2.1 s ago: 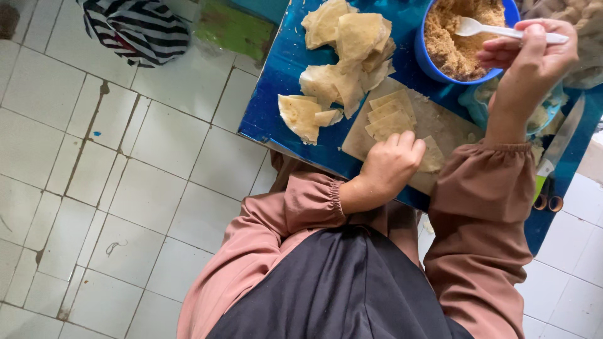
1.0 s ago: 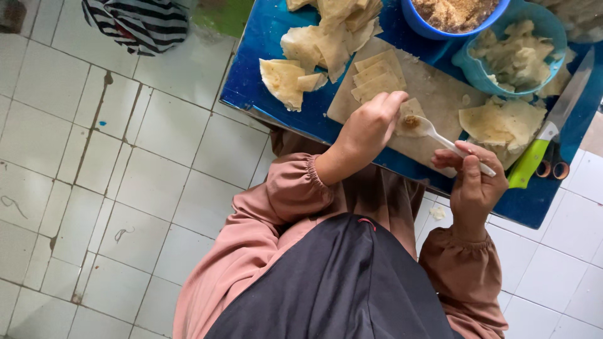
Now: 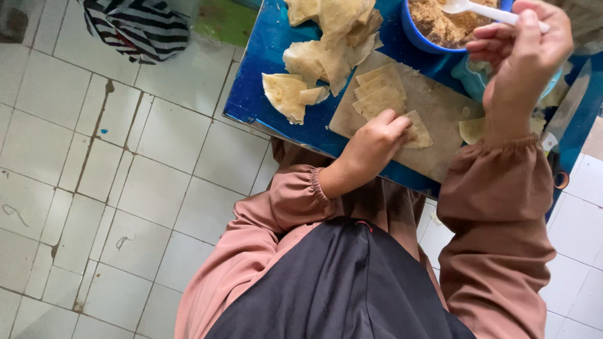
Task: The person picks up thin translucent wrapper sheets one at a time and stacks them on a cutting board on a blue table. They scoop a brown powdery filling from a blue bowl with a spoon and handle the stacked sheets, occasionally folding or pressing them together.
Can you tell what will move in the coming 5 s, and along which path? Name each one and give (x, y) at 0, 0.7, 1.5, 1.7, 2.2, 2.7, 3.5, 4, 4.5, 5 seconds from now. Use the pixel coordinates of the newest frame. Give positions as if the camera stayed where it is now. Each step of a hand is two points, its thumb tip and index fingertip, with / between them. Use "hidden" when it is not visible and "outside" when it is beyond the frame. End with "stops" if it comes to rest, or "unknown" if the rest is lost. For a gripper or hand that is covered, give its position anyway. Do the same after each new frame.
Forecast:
white plastic spoon: (490, 12) outside stops
small translucent wrapper sheet: (416, 133) (413, 127) (411, 122) (413, 122) (413, 121) (412, 131) (414, 129) (418, 131) (418, 112) hidden
left hand: (407, 135)/(407, 126) (406, 133)/(402, 129) (394, 141)/(401, 131) (405, 131)/(403, 125) (393, 139)/(405, 125) (406, 135)/(406, 128) (405, 133)/(416, 115) (402, 140)/(410, 117) (370, 105)/(371, 75) (366, 86)/(363, 81)
right hand: (534, 15)/(522, 11) (429, 133)/(436, 131) (416, 134)/(421, 133) (417, 131)/(420, 133) (414, 137)/(416, 130) (413, 141)/(417, 134) (412, 138)/(417, 130) (417, 136)/(421, 130) (432, 117)/(434, 107) unknown

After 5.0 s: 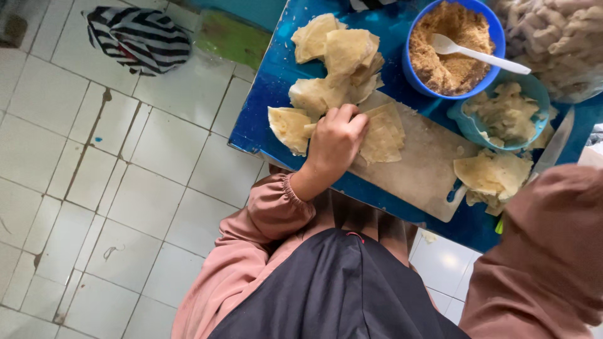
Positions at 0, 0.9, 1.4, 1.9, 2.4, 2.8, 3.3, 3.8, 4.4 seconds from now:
white plastic spoon: (478, 56) (478, 56) (474, 51) (482, 50) (476, 150) (421, 197) (488, 137) (469, 64) (469, 64)
small translucent wrapper sheet: (382, 143) (406, 172) (400, 172) (400, 172) (400, 172) (400, 172) (400, 172) (400, 166) (397, 161)
left hand: (367, 126)/(365, 121) (384, 164)/(383, 156) (393, 172)/(397, 161) (384, 165)/(387, 155) (382, 168)/(383, 155) (382, 169)/(389, 153) (390, 169)/(396, 151) (392, 167)/(387, 162) (391, 168)/(387, 161)

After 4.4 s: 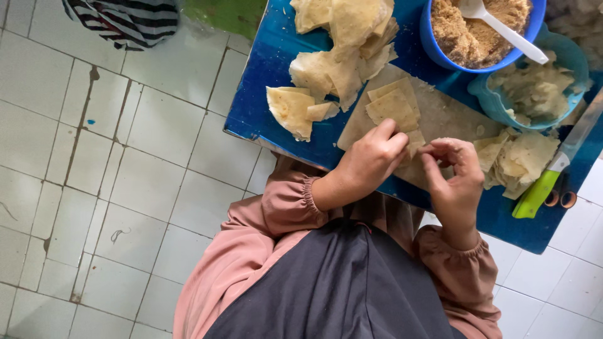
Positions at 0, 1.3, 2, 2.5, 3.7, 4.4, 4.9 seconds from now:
white plastic spoon: (502, 30) (502, 30) (502, 30) (502, 30) (502, 30) (502, 30) (509, 8)
small translucent wrapper sheet: (413, 145) (416, 143) (415, 147) (411, 148) (493, 103) hidden hidden
small translucent wrapper sheet: (392, 106) (392, 106) (392, 106) (392, 106) (392, 106) (410, 115) (436, 149)
left hand: (406, 153)/(401, 146) (401, 154)/(397, 149) (397, 152)/(398, 147) (402, 150)/(404, 137) (387, 113)/(380, 98) (392, 115)/(395, 111) (434, 139)/(429, 133)
right hand: (426, 156)/(434, 147) (413, 154)/(419, 149) (415, 158)/(418, 154) (413, 160)/(416, 153) (489, 116)/(497, 115) (523, 53)/(550, 37) (545, 3)/(528, 1)

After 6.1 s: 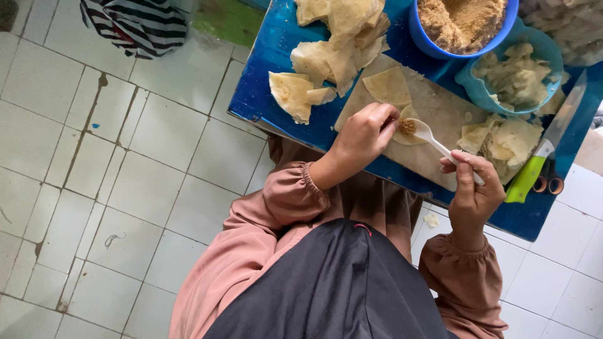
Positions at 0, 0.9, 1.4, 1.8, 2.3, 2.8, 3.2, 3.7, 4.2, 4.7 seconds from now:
white plastic spoon: (441, 149) (469, 26) stops
small translucent wrapper sheet: (408, 128) (412, 124) (408, 119) (408, 117) (411, 118) (410, 114) (409, 122) (410, 117) (417, 121) hidden
left hand: (395, 123)/(395, 117) (402, 123)/(398, 117) (401, 123)/(400, 111) (395, 126)/(399, 122) (396, 126)/(396, 121) (390, 126)/(394, 121) (401, 128)/(396, 122) (393, 134)/(404, 121) (396, 122)/(397, 117) (401, 129)/(417, 107)
right hand: (465, 163)/(458, 154) (448, 111)/(457, 111) (427, 126)/(431, 119) (412, 138)/(411, 126) (416, 127)/(420, 128) (410, 131)/(413, 124) (413, 131)/(416, 125) (407, 132)/(411, 124) (414, 128)/(419, 121) (409, 128)/(413, 122)

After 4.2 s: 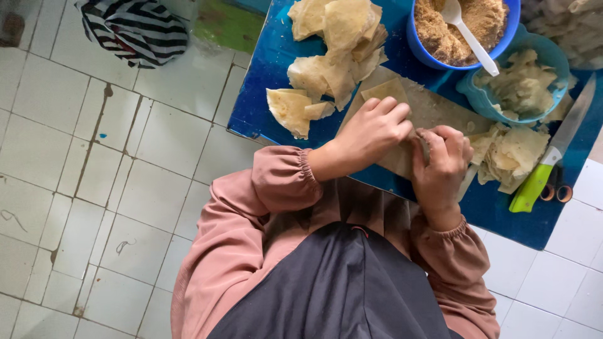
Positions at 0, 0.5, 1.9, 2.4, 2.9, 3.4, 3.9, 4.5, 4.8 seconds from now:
white plastic spoon: (469, 38) (469, 38) (469, 38) (470, 12) (508, 67) (426, 155) (477, 66) (462, 22) (462, 22)
small translucent wrapper sheet: (385, 91) (385, 91) (418, 129) (401, 128) (401, 128) (398, 129) (403, 129) (402, 128) (400, 124)
left hand: (396, 135)/(397, 130) (401, 144)/(416, 123) (412, 123)/(420, 102) (387, 126)/(385, 117) (382, 129)/(383, 109) (381, 130)/(387, 110) (394, 133)/(396, 116) (393, 129)/(390, 120) (393, 127)/(394, 110)
right hand: (415, 142)/(419, 135) (409, 142)/(414, 136) (577, 20)/outside (487, 10)/(482, 6) (545, 83)/(522, 75) (435, 174)/(433, 159) (469, 105)/(471, 93) (411, 137)/(419, 137) (412, 131)/(421, 123)

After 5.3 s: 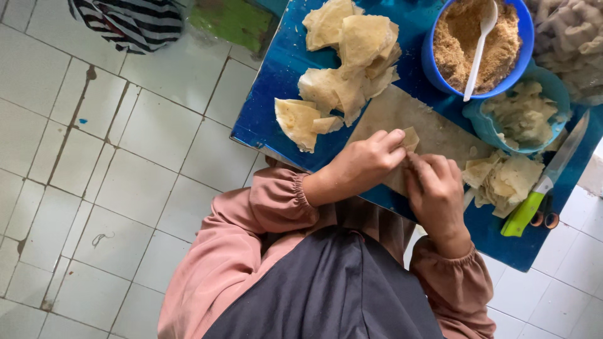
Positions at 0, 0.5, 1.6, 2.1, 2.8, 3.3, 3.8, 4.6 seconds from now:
small translucent wrapper sheet: (409, 143) (412, 144) (411, 136) (417, 142) (410, 123) (511, 106) hidden hidden
folded bunch of wrapper sheets: (367, 39) (367, 39) (367, 39) (367, 39) (367, 39) (367, 39) (367, 39) (402, 13)
left hand: (389, 160)/(397, 153) (402, 148)/(402, 144) (394, 143)/(399, 138) (392, 156)/(404, 132) (379, 121)/(387, 86) (325, 118)/(307, 82) (320, 115)/(305, 80) (332, 124)/(321, 75)
right hand: (411, 167)/(411, 156) (412, 154)/(416, 154) (412, 148)/(416, 143) (416, 149)/(420, 141) (412, 133)/(417, 124) (511, 121)/(517, 115) unknown

